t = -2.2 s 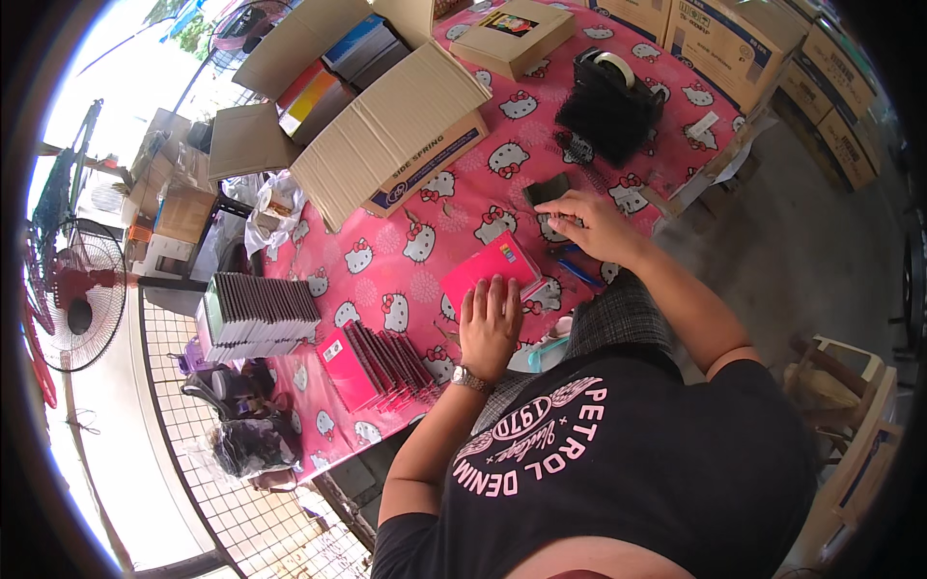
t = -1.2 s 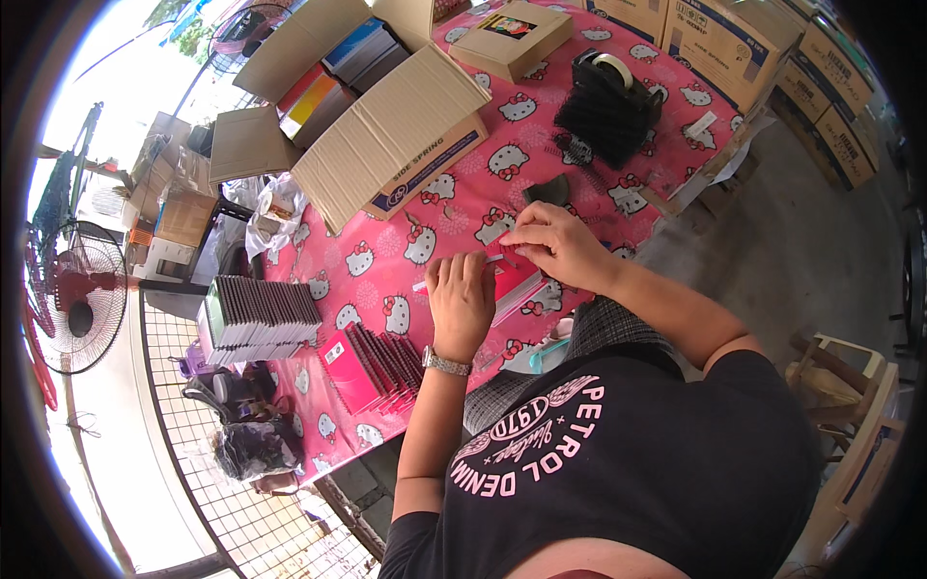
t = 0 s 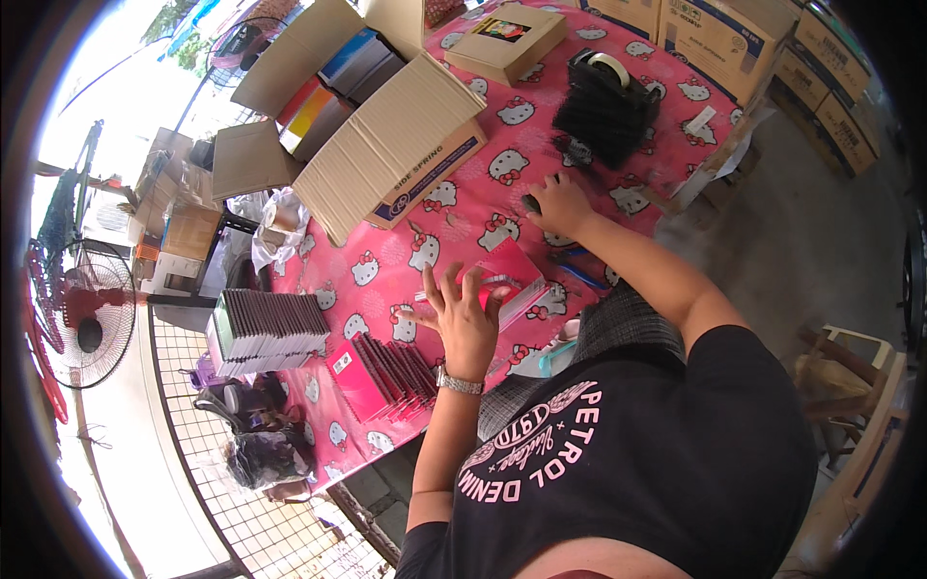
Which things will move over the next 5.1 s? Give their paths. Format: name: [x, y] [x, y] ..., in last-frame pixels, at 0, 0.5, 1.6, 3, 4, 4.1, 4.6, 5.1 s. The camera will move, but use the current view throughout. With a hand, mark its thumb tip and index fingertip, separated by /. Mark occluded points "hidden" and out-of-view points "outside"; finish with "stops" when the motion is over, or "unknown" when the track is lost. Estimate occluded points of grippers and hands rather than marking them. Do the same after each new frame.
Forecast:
dark green rubber pad: [536, 201] [506, 230] [476, 241] [539, 200] stops
blue-handled pliers: [574, 263] [574, 263] [574, 263] [485, 304] [566, 211] [579, 227] hidden hidden
pink notebook: [492, 274] [494, 281] [487, 270] [478, 267] hidden hidden [371, 374] [362, 383]
black spiral coil: [497, 269] [490, 272] [486, 257] [467, 254] hidden hidden [385, 360] [374, 373]
left hand: [497, 286]/[480, 275] [489, 284]/[468, 273] [472, 269]/[454, 259] [454, 289]/[448, 275] [321, 361]/[315, 354] [343, 346]/[342, 341] [367, 356]/[352, 339] [481, 229]/[482, 237]
right hand: [524, 212]/[530, 193] [519, 248]/[491, 244] [477, 255]/[461, 248] [498, 316]/[481, 283] [567, 224]/[555, 201] [588, 233]/[579, 210] [555, 275]/[539, 233] [538, 267]/[520, 231]

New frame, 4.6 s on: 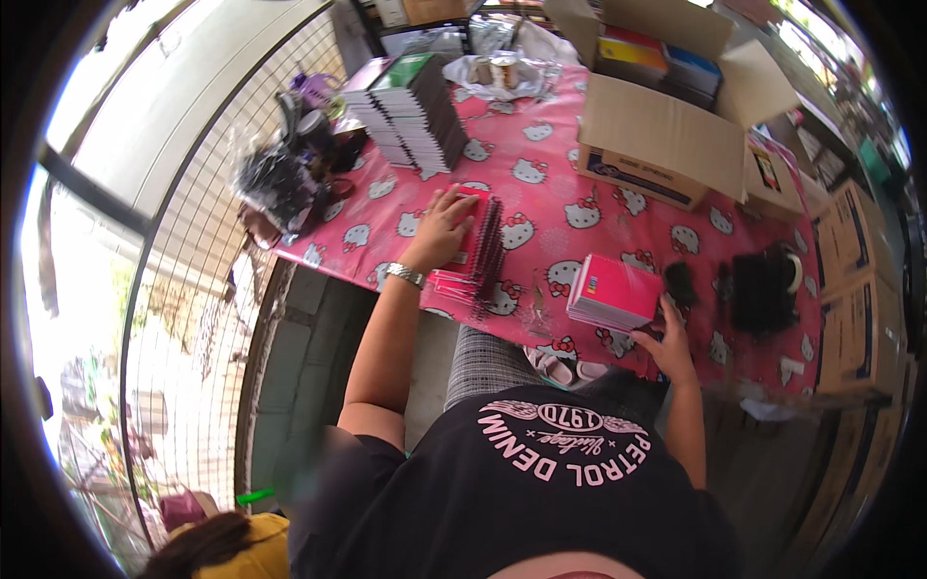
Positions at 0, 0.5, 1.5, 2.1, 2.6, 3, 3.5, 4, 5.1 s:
pink notebook: hidden hidden hidden [596, 286] [606, 289] [609, 290] [614, 286] [615, 289] [608, 283]
black spiral coil: hidden hidden hidden hidden hidden [719, 279] [718, 282] [651, 331] hidden
left hand: [471, 221]/[474, 199] [643, 251]/[625, 254] [632, 261]/[614, 248] [579, 265]/[572, 270] [595, 322]/[605, 312] [592, 321]/[611, 310] [607, 306]/[614, 304] [609, 298]/[616, 291] [638, 288]/[640, 276]
right hand: [638, 331]/[659, 297] [635, 313]/[652, 282] [631, 310]/[653, 271] [626, 283]/[632, 254] [704, 276]/[714, 273] [715, 290]/[721, 279] [729, 281]/[730, 270] [655, 317]/[646, 313] [680, 311]/[677, 290]

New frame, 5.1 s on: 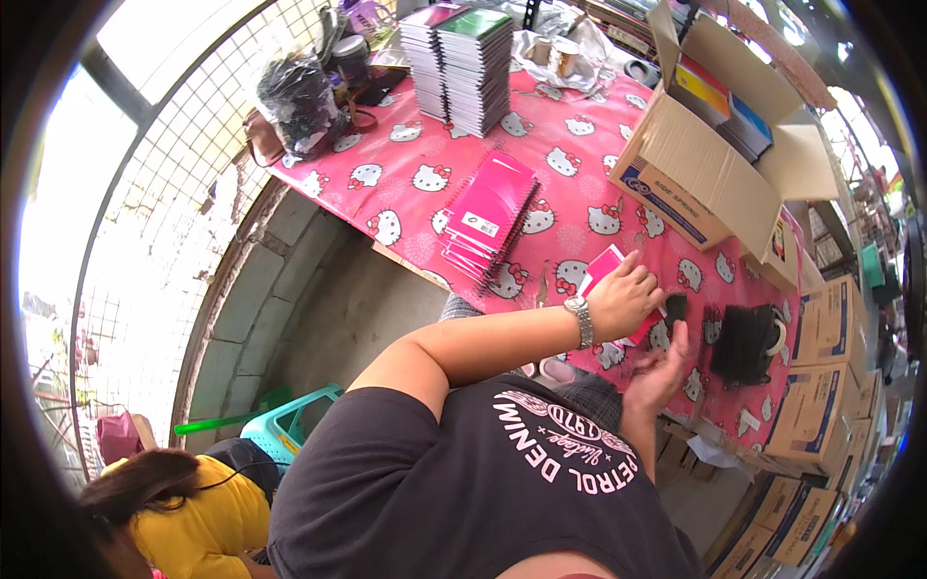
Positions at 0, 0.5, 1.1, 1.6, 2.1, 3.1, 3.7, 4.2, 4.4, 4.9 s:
dark green rubber pad: [676, 308] [676, 308] [676, 308] [676, 308] [676, 308] [674, 307] [685, 314] [653, 290] [656, 290] [672, 301]
black spiral coil: hidden [670, 332] [659, 320] [665, 317] [670, 315] hidden [644, 292] [640, 295] [639, 293] [642, 270]
left hand: [647, 308]/[652, 296] [636, 311]/[649, 305] [635, 317]/[650, 301] [649, 323]/[655, 310] [656, 314]/[658, 301] [636, 313]/[642, 288] [621, 292]/[631, 268] [615, 290]/[625, 267] [617, 288]/[626, 266] [611, 267]/[615, 254]
right hand: [679, 340]/[678, 319] [658, 323]/[663, 309] [656, 325]/[664, 307] [700, 290]/[697, 282] [668, 314]/[667, 304] [664, 301]/[680, 293] [692, 334]/[674, 295] [667, 305]/[655, 275] [665, 306]/[653, 274] [656, 323]/[677, 305]

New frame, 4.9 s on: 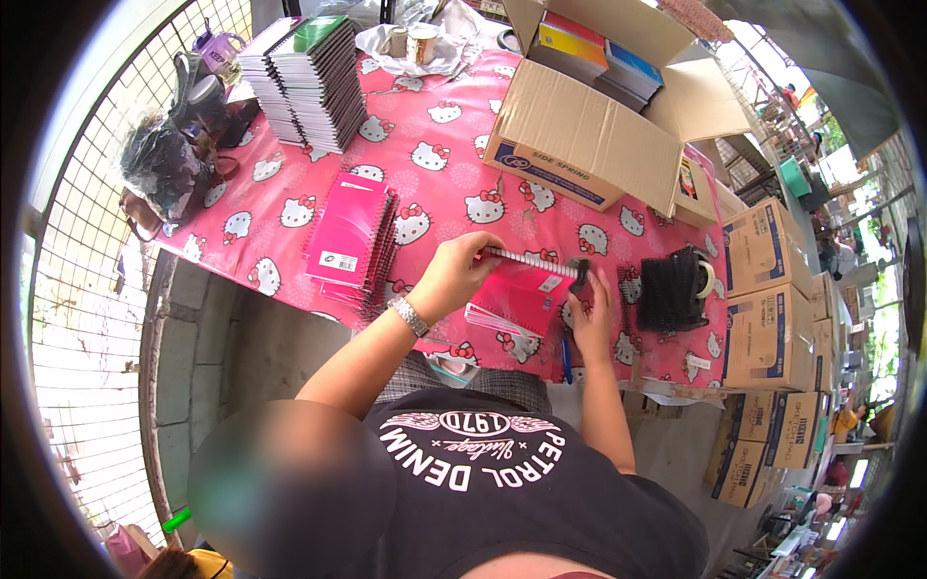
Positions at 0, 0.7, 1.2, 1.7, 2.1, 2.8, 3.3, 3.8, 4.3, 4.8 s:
blue-handled pliers: [566, 355] [504, 299] [570, 317] [569, 349] stops
pink notebook: [523, 289] [522, 271] [408, 194] [344, 221] stops
black spiral coil: [532, 261] [528, 249] [391, 169] [372, 229] stops
black spiral coil: hidden hidden hidden [628, 290] [642, 291] [571, 316] [576, 298] [571, 300] stops
left hand: [497, 263]/[499, 247] [491, 264]/[489, 251] [376, 223]/[368, 203] [381, 245]/[378, 222] [500, 321]/[516, 312] [509, 311]/[515, 304] [513, 288]/[531, 276] [533, 289]/[533, 276] [542, 306]/[550, 293] [542, 304]/[546, 295]
right hand: [569, 301]/[588, 277] [498, 310]/[516, 272] [554, 324]/[568, 303] [617, 298]/[627, 293] [642, 296]/[641, 283] [576, 311]/[573, 299] [578, 306]/[577, 291] [566, 304]/[570, 283] [564, 317]/[566, 291] [569, 278]/[576, 263]

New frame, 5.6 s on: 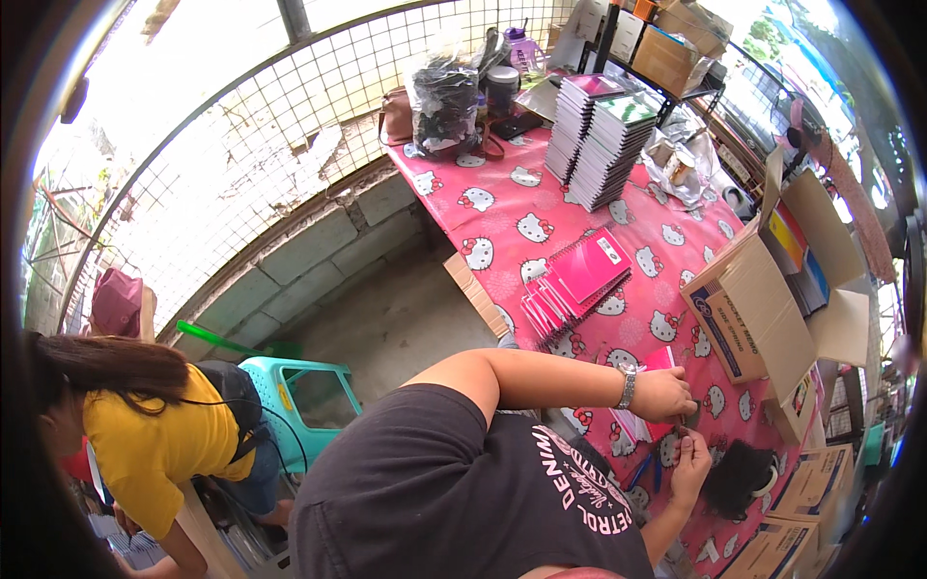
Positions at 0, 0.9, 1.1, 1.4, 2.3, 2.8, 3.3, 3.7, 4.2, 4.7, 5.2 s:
dark green rubber pad: [691, 415] [698, 427] [702, 432] [690, 404] [696, 386] [708, 412] stops
blue-handled pliers: [650, 465] [650, 465] [650, 465] [650, 465] [650, 465] [648, 461] [663, 399] [670, 425] [712, 446] stops
pink notebook: [659, 391] [654, 401] [660, 407] [661, 403] [660, 398] [661, 397] [669, 399] [685, 373] [598, 282] [598, 271] [598, 271]
black spiral coil: [684, 431] [668, 411] [665, 407] [665, 396] [667, 391] [675, 381] [677, 383] [691, 375] [658, 337] [617, 292] [617, 292]
black spiral coil: hidden hidden hidden hidden hidden hidden hidden hidden [706, 456] [720, 461] [663, 440]
left hand: [672, 426]/[677, 416] [656, 410]/[667, 388] [656, 410]/[667, 390] [654, 385]/[666, 369] [657, 380]/[668, 362] [655, 367]/[658, 358] [652, 370]/[654, 363] [658, 357]/[669, 349] [639, 268]/[650, 254] [625, 417]/[638, 418] [656, 396]/[673, 392]
right hand: [676, 441]/[682, 437] [698, 443]/[694, 416] [697, 448]/[689, 416] [696, 433]/[695, 403] [693, 403]/[686, 379] [641, 457]/[671, 454] [636, 408]/[671, 391] [651, 421]/[661, 404] [695, 454]/[706, 454] [718, 456]/[726, 448] [667, 434]/[691, 423]

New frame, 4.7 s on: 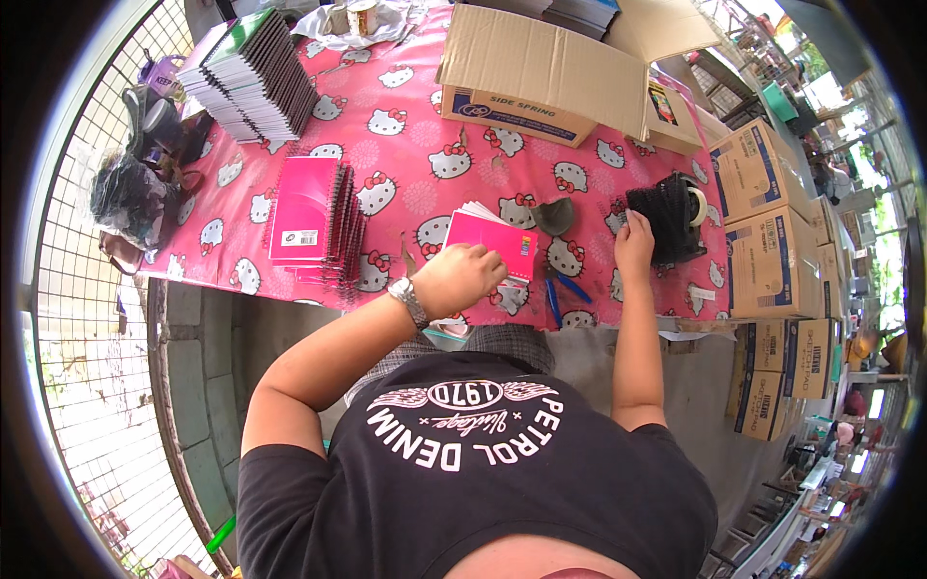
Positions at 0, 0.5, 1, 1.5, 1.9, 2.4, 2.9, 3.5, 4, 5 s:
dark green rubber pad: [553, 217] [553, 217] [553, 217] [553, 217] [553, 217] [553, 217] [553, 217] [550, 239] [532, 228] [556, 220]
black spiral coil: [626, 221] [534, 273] [549, 252] [545, 271] [556, 250] [537, 245] [525, 240] [514, 246] [511, 236] [514, 212]
left hand: [480, 282]/[493, 270] [486, 242]/[498, 223] [498, 227]/[497, 218] [493, 236]/[501, 222] [501, 243]/[505, 228] [501, 247]/[507, 228] [507, 258]/[511, 240] [510, 264]/[505, 235] [484, 239]/[483, 215] [476, 223]/[473, 207]
right hand: [619, 219]/[620, 206] [531, 266]/[549, 231] [533, 246]/[537, 233] [533, 282]/[541, 242] [542, 245]/[538, 226] [532, 258]/[525, 237] [538, 239]/[537, 219] [563, 262]/[532, 235] [557, 241]/[523, 216] [547, 300]/[566, 274]

